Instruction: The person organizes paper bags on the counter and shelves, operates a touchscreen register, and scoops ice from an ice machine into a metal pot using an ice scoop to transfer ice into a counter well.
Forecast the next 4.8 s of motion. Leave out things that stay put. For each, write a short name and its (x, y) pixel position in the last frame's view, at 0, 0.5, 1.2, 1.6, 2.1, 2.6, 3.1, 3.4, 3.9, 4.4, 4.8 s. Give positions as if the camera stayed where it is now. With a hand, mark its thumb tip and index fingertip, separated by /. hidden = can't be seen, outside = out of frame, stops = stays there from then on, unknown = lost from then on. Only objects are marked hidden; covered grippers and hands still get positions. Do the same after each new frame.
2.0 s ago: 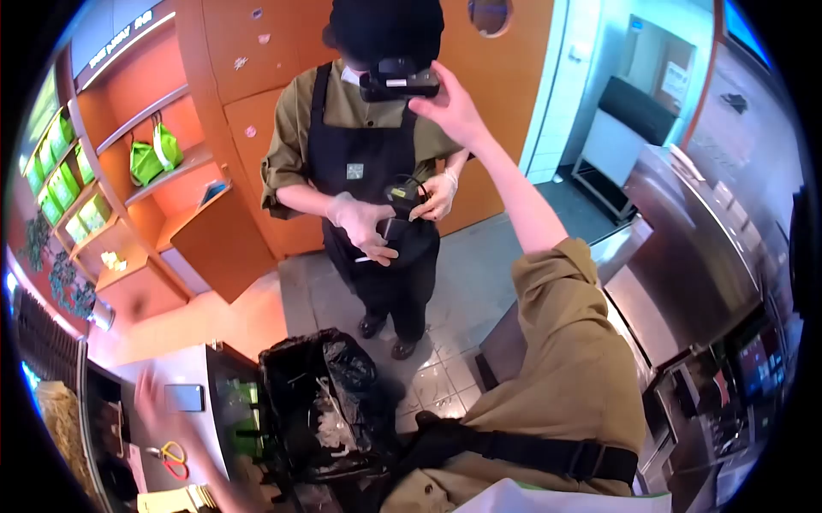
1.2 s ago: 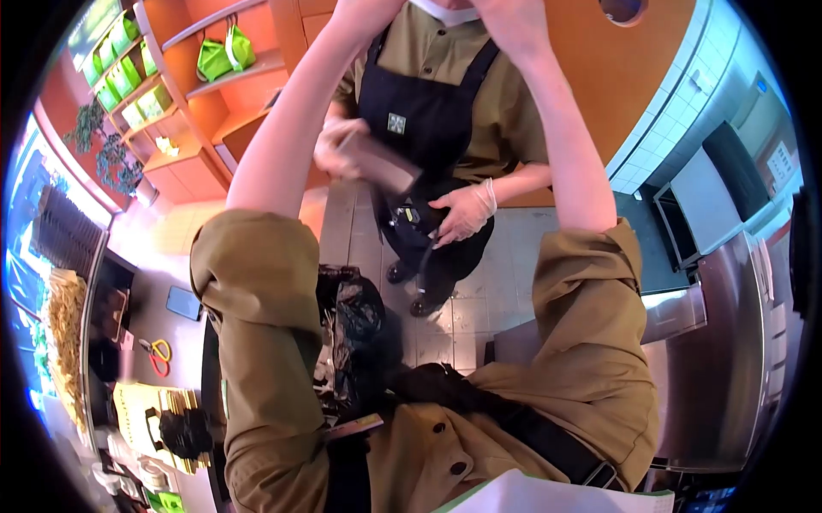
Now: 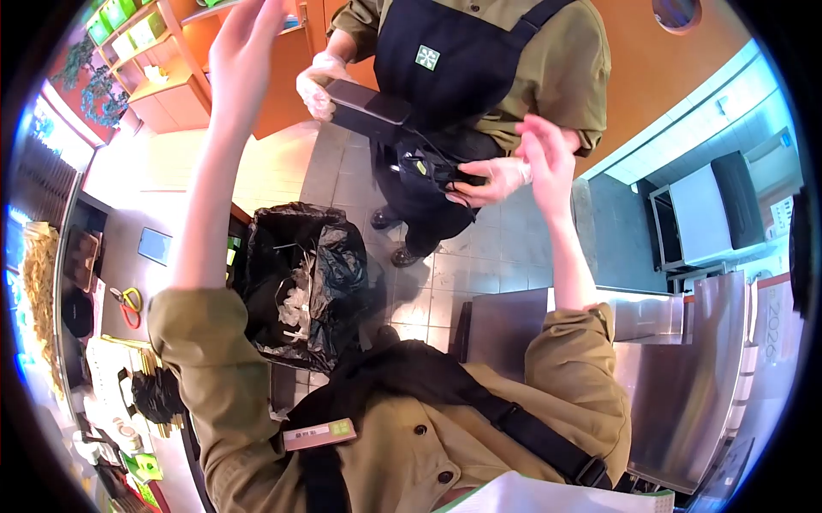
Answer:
left hand: (286, 4)/outside (329, 165)/(338, 163) (351, 162)/(362, 156) (351, 166)/(360, 163) (290, 264)/(300, 255) (295, 368)/(300, 361) (297, 374)/(302, 366) (264, 403)/(267, 395) (166, 454)/(170, 446) (143, 429)/(149, 423) (135, 418)/(140, 409)
right hand: (526, 135)/(527, 117) (391, 151)/(414, 106) (394, 157)/(434, 113) (397, 157)/(433, 116) (396, 161)/(430, 122) (342, 302)/(335, 284) (344, 323)/(338, 311) (301, 343)/(297, 330) (210, 371)/(214, 360) (207, 373)/(213, 366) (197, 367)/(206, 363)

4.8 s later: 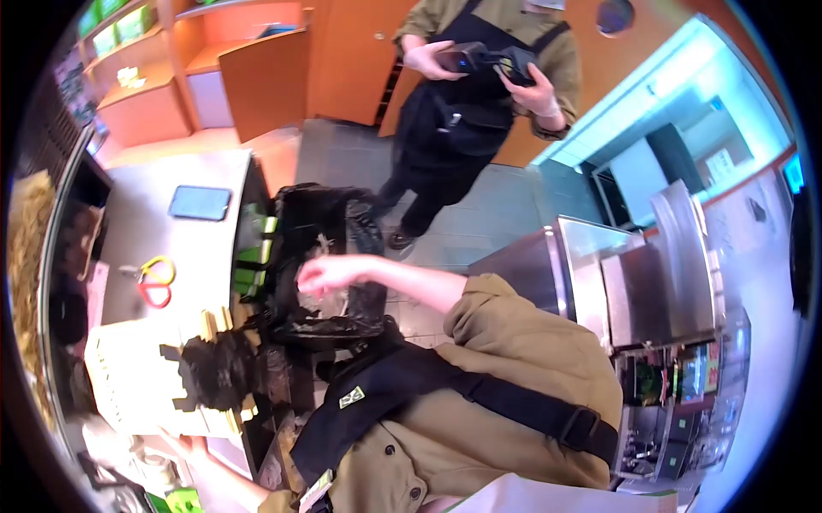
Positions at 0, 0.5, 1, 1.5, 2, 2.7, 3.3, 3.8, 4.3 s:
stack of yellow paper bags with black handles: (164, 372) (155, 388) (208, 387) (337, 510) outside outside outside outside outside
left hand: (160, 426)/(165, 413) (157, 434)/(162, 415) (251, 462)/(233, 457) outside outside outside outside outside outside
right hand: (298, 288)/(299, 289) (126, 337)/(138, 344) (220, 337)/(212, 337) (308, 500)/(279, 488) outside outside outside outside outside

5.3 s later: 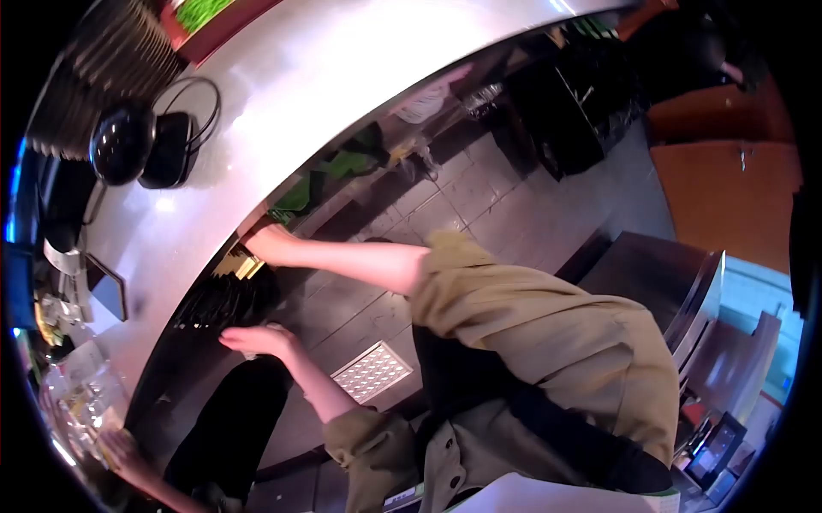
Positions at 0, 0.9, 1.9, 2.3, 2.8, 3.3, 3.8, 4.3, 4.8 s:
left hand: (228, 333)/(221, 336) (709, 83)/(683, 6) (451, 119)/(438, 121) (550, 50)/(541, 31) (522, 35)/(519, 23) (515, 45)/(517, 30) (513, 42)/(518, 27) stops
right hand: (243, 246)/(249, 229) (593, 145)/(587, 140) outside outside (577, 25)/(580, 18) (563, 56)/(574, 50) (543, 40)/(551, 24) (521, 30)/(518, 27) (524, 30)/(516, 23)

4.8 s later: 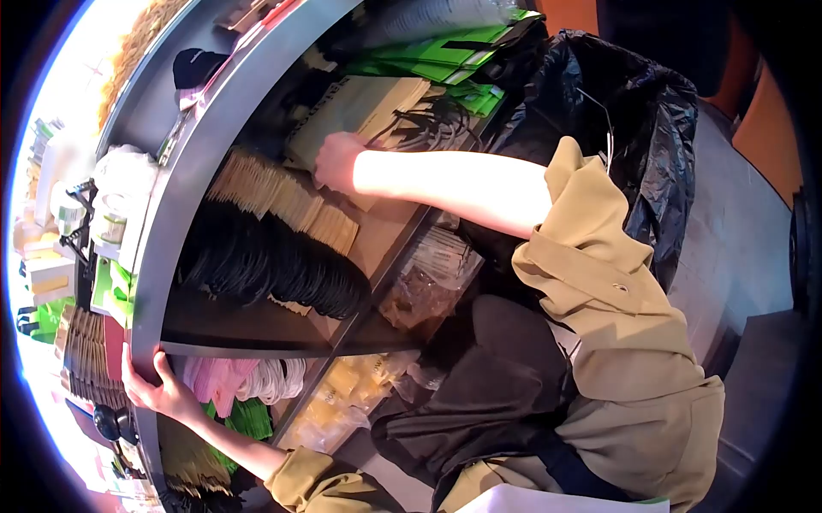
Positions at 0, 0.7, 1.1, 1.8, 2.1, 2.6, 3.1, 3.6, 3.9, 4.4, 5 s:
flat stack of brown paper bags: (360, 122) (350, 127) (343, 128) (323, 164) stops
bunch of green tote bags: (244, 430) (244, 430) (244, 430) (244, 430) (244, 430) (244, 430) (244, 430) (244, 430) (244, 430) (244, 430) (217, 412)
left hand: (155, 349)/(124, 346) (156, 347)/(125, 347) (159, 362)/(124, 354) (151, 402)/(126, 391) (152, 405)/(129, 393) (151, 414)/(128, 405) (154, 429)/(133, 424) (155, 434)/(134, 429) (152, 433)/(133, 424) (175, 454)/(160, 455) (202, 390)/(189, 383)
right hand: (348, 176)/(336, 175) (314, 167)/(329, 140) (327, 149)/(336, 130) outside unknown

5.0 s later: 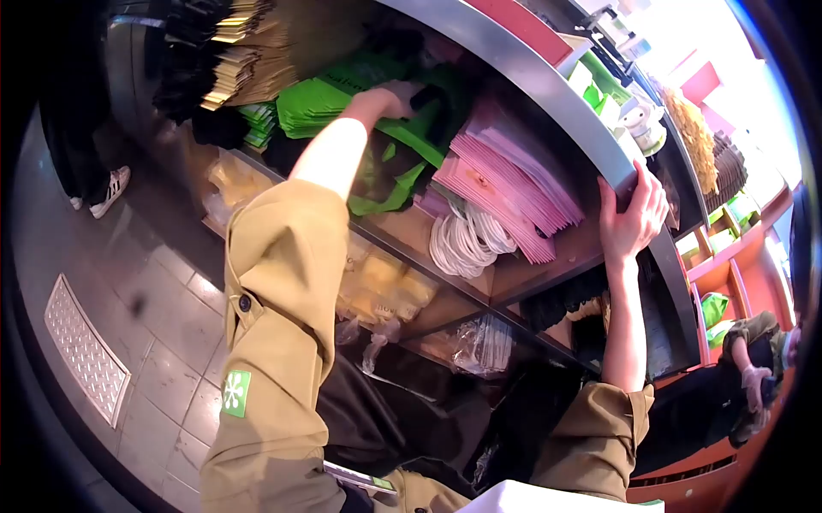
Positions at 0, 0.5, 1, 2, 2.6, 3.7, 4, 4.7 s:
bunch of green tote bags: (366, 115) (426, 115) (426, 115) (426, 115) (426, 115) hidden hidden hidden
left hand: (424, 115)/(418, 87) (395, 58)/(387, 48) (368, 454)/(360, 425) (196, 220)/(188, 219) (159, 67)/(157, 90) unknown
right hand: (605, 178)/(638, 160) (607, 187)/(640, 174) (623, 201)/(642, 165) unknown

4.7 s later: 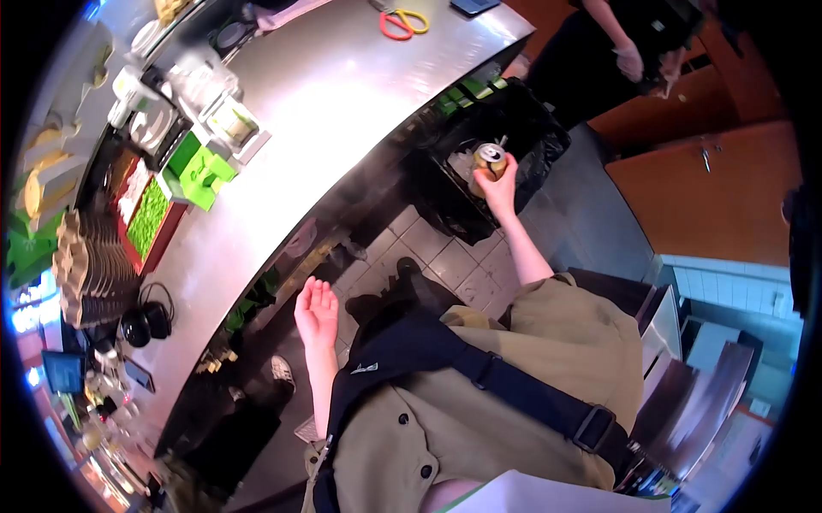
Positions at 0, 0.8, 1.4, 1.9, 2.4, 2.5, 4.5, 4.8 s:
left hand: (305, 289)/(311, 280) (267, 399)/(268, 391) (215, 441)/(213, 434) (187, 509)/(185, 507) outside unknown
right hand: (479, 172)/(505, 156) (304, 357)/(301, 347) (189, 424)/(190, 418) (187, 460)/(194, 461) outside outside unknown

